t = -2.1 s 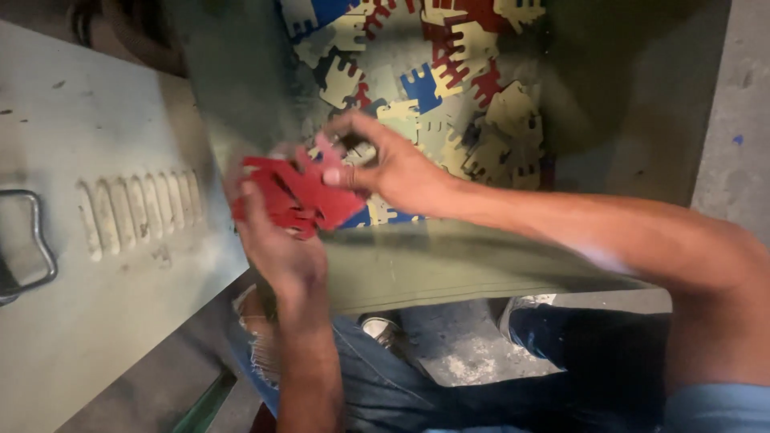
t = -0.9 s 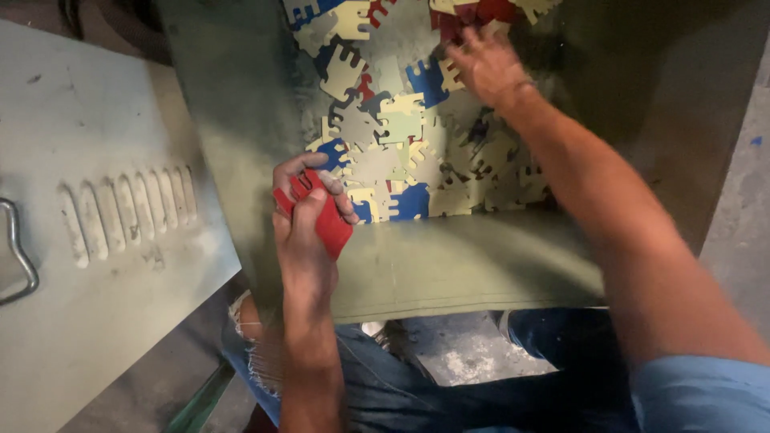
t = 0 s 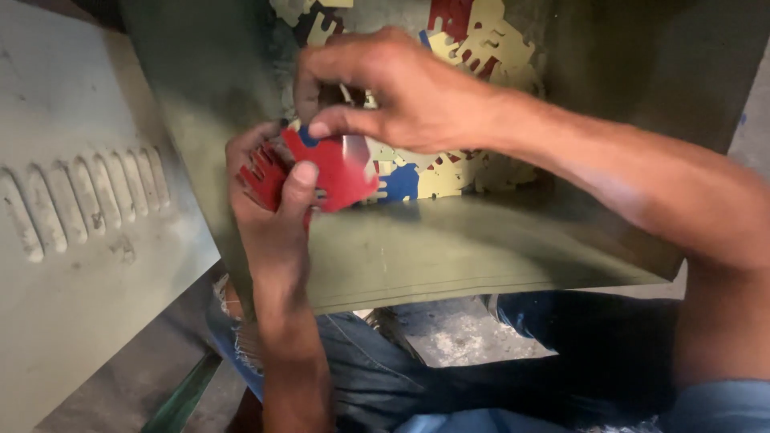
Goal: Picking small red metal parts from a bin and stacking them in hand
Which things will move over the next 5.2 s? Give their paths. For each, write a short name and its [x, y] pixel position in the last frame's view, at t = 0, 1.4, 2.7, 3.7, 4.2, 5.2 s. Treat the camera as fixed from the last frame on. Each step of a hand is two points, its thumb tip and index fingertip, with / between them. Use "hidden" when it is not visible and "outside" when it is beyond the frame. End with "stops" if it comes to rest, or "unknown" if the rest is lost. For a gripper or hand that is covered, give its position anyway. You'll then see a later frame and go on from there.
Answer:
stack of red metal parts: [267, 178] [264, 173] [273, 170] [288, 200] [322, 203] [290, 182]
red notched metal plate: hidden hidden [441, 85] [299, 165] hidden hidden
left hand: [307, 173]/[279, 128] [292, 163]/[281, 132] [301, 158]/[290, 125] [256, 166]/[262, 117] [291, 164]/[307, 145] [309, 168]/[295, 155]
right hand: [322, 137]/[318, 120] [450, 72]/[448, 53] [463, 95]/[448, 52] [317, 205]/[316, 141] [345, 245]/[278, 129] [501, 1]/outside

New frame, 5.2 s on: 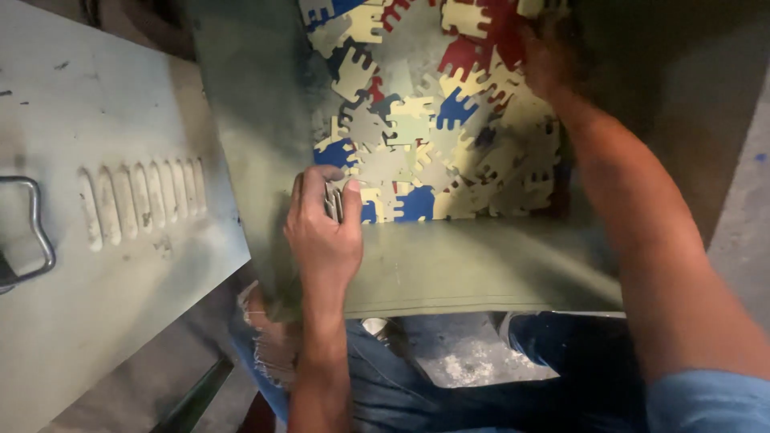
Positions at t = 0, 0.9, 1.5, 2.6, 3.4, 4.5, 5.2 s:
stack of red metal parts: [333, 200] [333, 234] [332, 194] [328, 186] [342, 236] [352, 210] [352, 196]
red notched metal plate: hidden hidden hidden hidden [461, 56] [461, 56] [447, 64]
left hand: [351, 188]/[340, 176] [285, 182]/[324, 168] [355, 186]/[349, 162] [340, 178]/[343, 148] [343, 214]/[353, 188] [366, 191]/[343, 165] [369, 184]/[345, 149]
right hand: [527, 44]/[519, 18] [364, 197]/[319, 193] [484, 40]/[486, 17] [478, 25]/[458, 31] [358, 277]/[301, 156] [490, 50]/[498, 33] [440, 80]/[451, 79]

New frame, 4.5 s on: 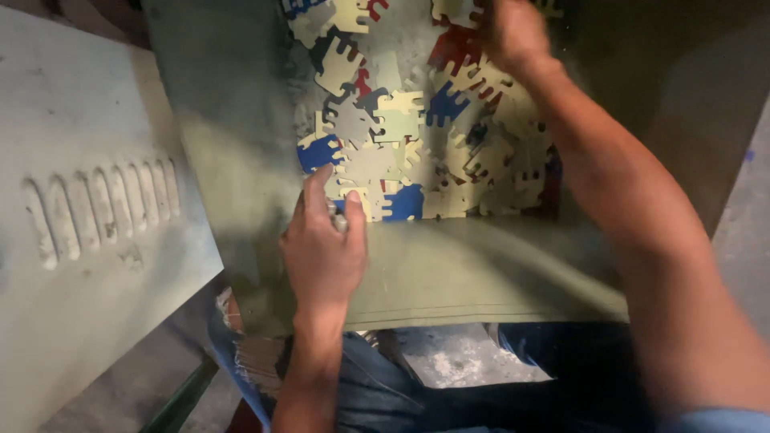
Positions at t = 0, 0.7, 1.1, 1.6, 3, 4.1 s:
stack of red metal parts: [338, 216] [338, 202] [284, 220] [302, 204] [448, 253] [489, 223]
red notched metal plate: [454, 49] [439, 56] [320, 213] hidden hidden hidden
left hand: [353, 197]/[328, 167] [356, 190]/[329, 152] [293, 181]/[297, 168] [290, 184]/[283, 138] [446, 198]/[461, 163] [482, 243]/[503, 204]
right hand: [485, 40]/[493, 22] [432, 73]/[443, 71] [316, 191]/[322, 185] [470, 67]/[491, 7] [456, 331]/[451, 236] [543, 282]/[587, 128]

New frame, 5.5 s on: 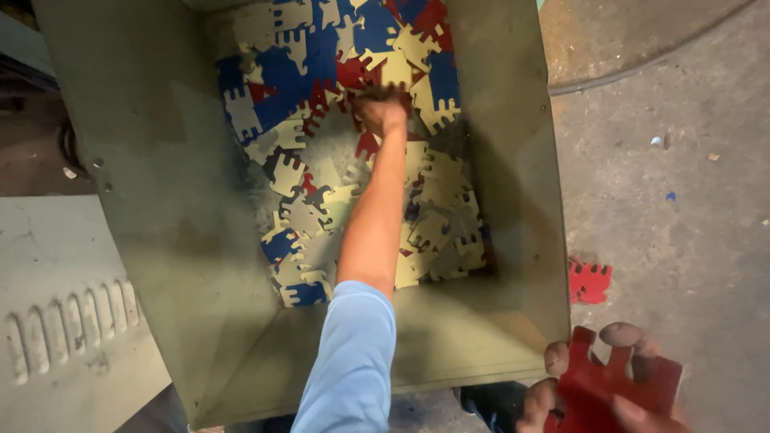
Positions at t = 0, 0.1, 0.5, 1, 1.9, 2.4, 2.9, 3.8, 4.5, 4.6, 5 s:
stack of red metal parts: [614, 387] [620, 389] [614, 381] [492, 316] [515, 292] [515, 263] [488, 257] [526, 265] [488, 266] stops
red notched metal plate: [375, 108] [378, 111] [374, 101] [436, 311] hidden hidden hidden hidden hidden hidden hidden
red notched metal plate: [367, 144] [367, 144] [367, 144] [367, 144] [369, 140] [350, 115] hidden hidden hidden hidden hidden
cream notched metal plate: hidden hidden hidden [372, 138] [372, 138] [372, 138] [384, 118] [390, 162] hidden hidden hidden
left hand: [389, 87]/[372, 93] [379, 90]/[383, 87] [372, 101]/[359, 100] [449, 264]/[453, 241] [377, 157]/[350, 145] [345, 128]/[330, 90] [410, 141]/[401, 113] [382, 164]/[382, 152] [307, 184]/[304, 188] [298, 187]/[299, 180] [333, 196]/[328, 197]
right hand: [616, 408]/[612, 334] [618, 410]/[618, 334] [610, 394]/[613, 320] [549, 271]/[481, 258] [523, 273]/[510, 231] [550, 210]/[501, 198] [482, 267]/[476, 184] [526, 255]/[514, 202] [483, 255]/[469, 206] [483, 249]/[472, 204] [479, 240]/[471, 199]

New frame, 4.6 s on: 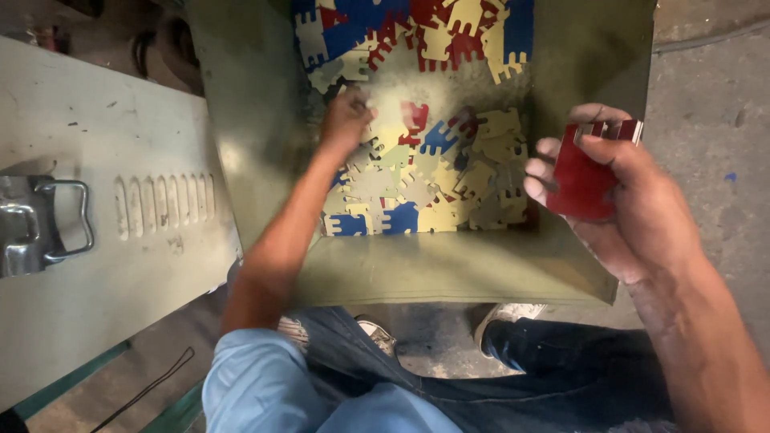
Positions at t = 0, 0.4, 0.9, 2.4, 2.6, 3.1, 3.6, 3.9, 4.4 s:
stack of red metal parts: [590, 170] [586, 170] [582, 163] [572, 123] [570, 121] [551, 123] [571, 113] [560, 121] [501, 162]
red notched metal plate: [414, 117] [423, 104] [573, 174] hidden hidden hidden hidden hidden hidden
red notched metal plate: hidden hidden [423, 109] [503, 116] [495, 128] [494, 144] [528, 139] [514, 129] hidden
red notched metal plate: hidden hidden hidden hidden hidden [441, 144] [488, 180] [484, 182] hidden
left hand: [372, 116]/[374, 110] [410, 124]/[408, 123] [518, 121]/[517, 113] [473, 109]/[470, 96] [473, 123]/[469, 113] [447, 115]/[456, 103] [492, 147]/[487, 136] [479, 147]/[483, 146] [474, 133]/[484, 119]
right hand: [592, 151]/[581, 114] [591, 141]/[579, 111] [643, 106]/[579, 101] [535, 121]/[555, 94] [533, 118]/[551, 94] [524, 139]/[532, 79] [559, 100]/[545, 83] [547, 113]/[547, 70] [542, 102]/[505, 111]

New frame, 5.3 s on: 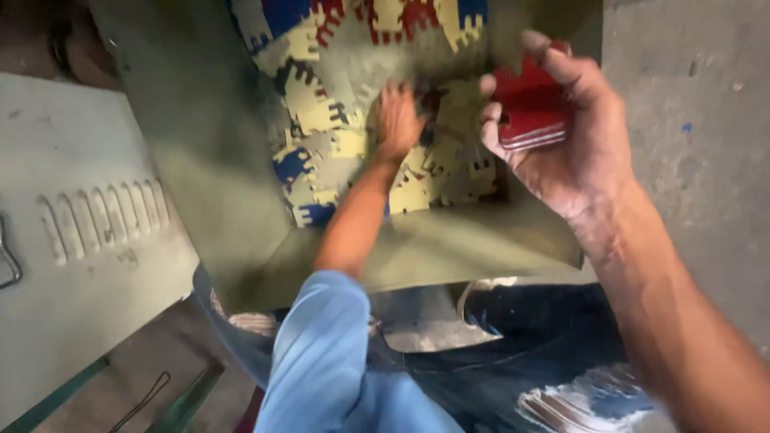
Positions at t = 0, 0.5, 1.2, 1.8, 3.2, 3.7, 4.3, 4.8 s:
stack of red metal parts: [533, 102] [521, 110] [531, 109] [565, 144] [624, 172] [588, 148] [561, 143] [545, 148]
red notched metal plate: hidden hidden hidden hidden [374, 66] [367, 146] [374, 145] [355, 149]
left hand: [417, 117]/[406, 91] [420, 111]/[418, 94] [442, 98]/[442, 72] [406, 61]/[364, 69] [358, 67]/[357, 51] [366, 158]/[366, 120] [366, 153]/[371, 134] [351, 148]/[341, 130]
right hand: [549, 70]/[526, 49] [525, 90]/[512, 55] [519, 80]/[528, 51] [551, 133]/[550, 86] [612, 163]/[615, 107] [577, 138]/[585, 82] [548, 136]/[551, 81] [537, 130]/[528, 89]

